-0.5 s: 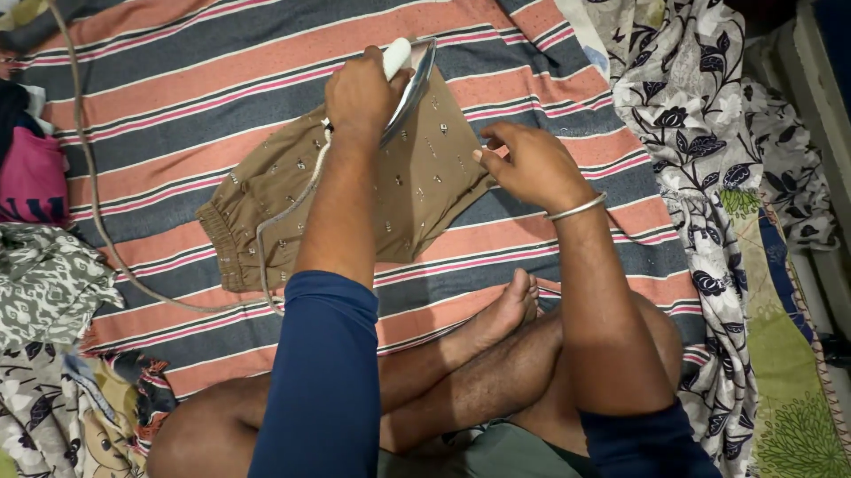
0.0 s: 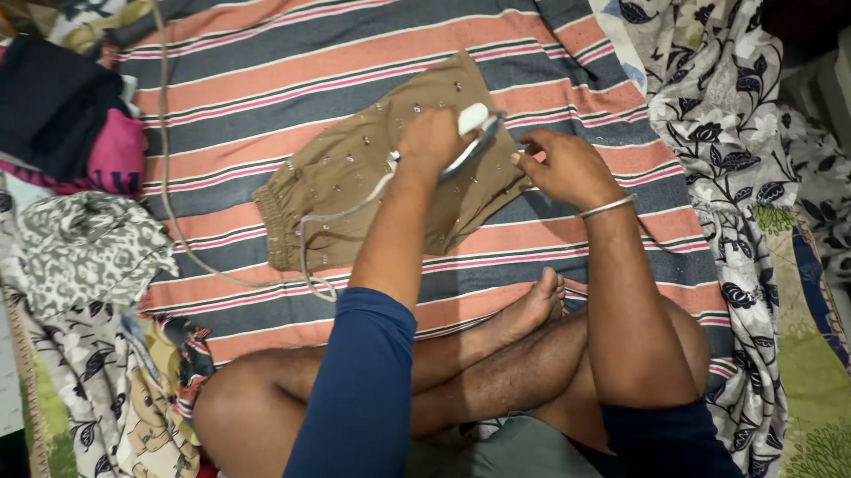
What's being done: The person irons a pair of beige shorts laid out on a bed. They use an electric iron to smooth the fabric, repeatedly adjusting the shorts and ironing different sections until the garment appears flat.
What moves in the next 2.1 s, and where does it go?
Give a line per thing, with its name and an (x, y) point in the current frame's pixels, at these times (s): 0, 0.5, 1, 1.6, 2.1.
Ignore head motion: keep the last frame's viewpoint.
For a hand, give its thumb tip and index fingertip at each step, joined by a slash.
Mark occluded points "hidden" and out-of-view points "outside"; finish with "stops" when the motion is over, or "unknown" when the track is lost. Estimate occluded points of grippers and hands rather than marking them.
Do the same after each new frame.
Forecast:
white electric iron: (463, 141) (480, 191) (453, 194) (488, 201) (440, 174)
left hand: (477, 135)/(458, 125) (496, 184)/(476, 172) (461, 169)/(439, 162) (470, 190)/(496, 182) (283, 272)/(260, 255)
right hand: (516, 160)/(524, 140) (526, 161)/(532, 139) (500, 175)/(509, 156) (486, 188)/(491, 178) (436, 177)/(437, 156)

